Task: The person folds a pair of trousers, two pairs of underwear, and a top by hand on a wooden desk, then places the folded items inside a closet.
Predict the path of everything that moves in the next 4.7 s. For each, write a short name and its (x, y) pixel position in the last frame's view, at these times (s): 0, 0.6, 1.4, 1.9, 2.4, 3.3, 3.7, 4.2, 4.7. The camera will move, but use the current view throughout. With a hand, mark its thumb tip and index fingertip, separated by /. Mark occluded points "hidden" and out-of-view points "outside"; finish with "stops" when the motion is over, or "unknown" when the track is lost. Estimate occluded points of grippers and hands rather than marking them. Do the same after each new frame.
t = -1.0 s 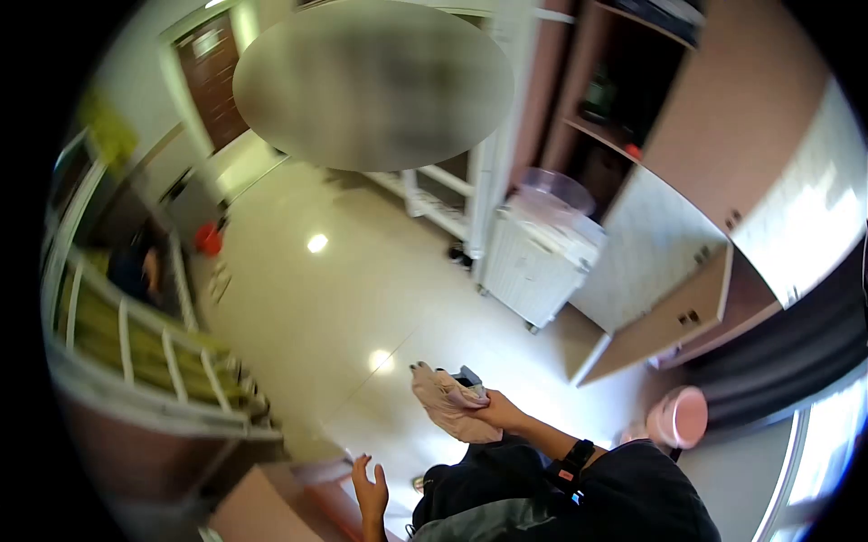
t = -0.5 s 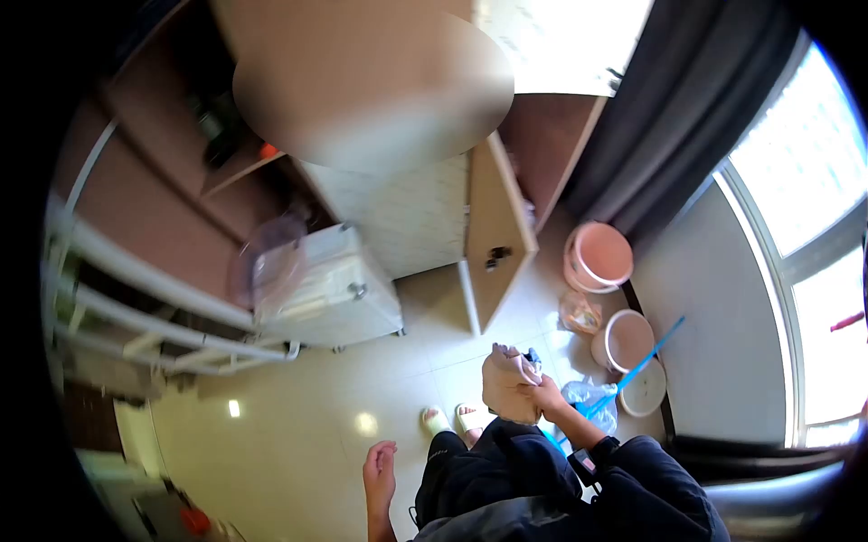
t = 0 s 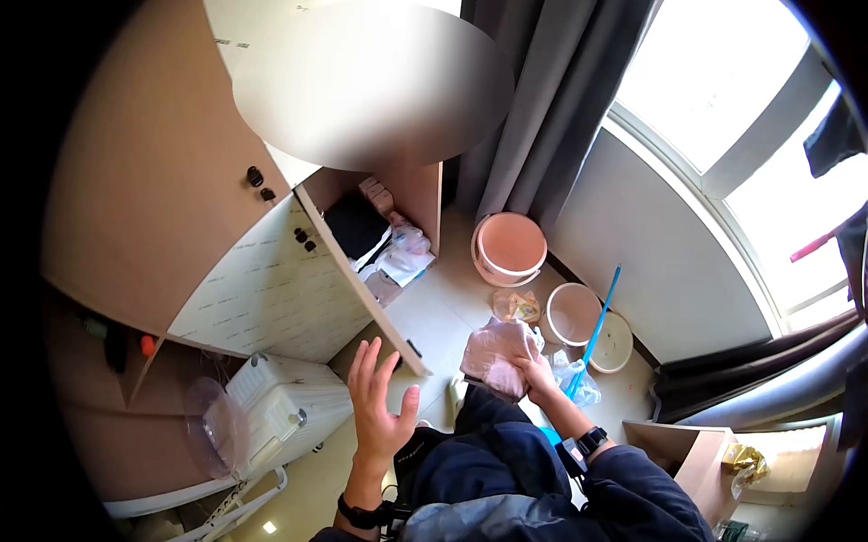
folded pink and blue underwear: (498, 358) (435, 259) (377, 225) (354, 212) stops
light brown closet door: (361, 285) (328, 354) (371, 380) (371, 380) (360, 355) (369, 245) (347, 236) (346, 234) (351, 229)
left hand: (412, 385)/(396, 357) (419, 367)/(393, 360) unknown
right hand: (510, 355)/(510, 340) (440, 258)/(438, 258) unknown

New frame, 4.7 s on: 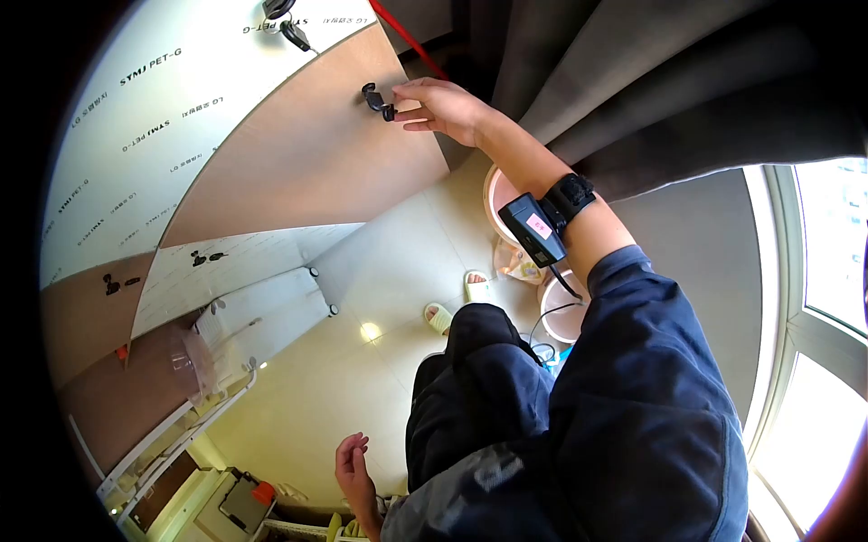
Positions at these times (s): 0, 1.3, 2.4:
light brown closet door: (309, 163) (318, 305) (288, 329)
right hand: (393, 90)/(396, 92) (421, 364)/(406, 354) (433, 293)/(432, 284)

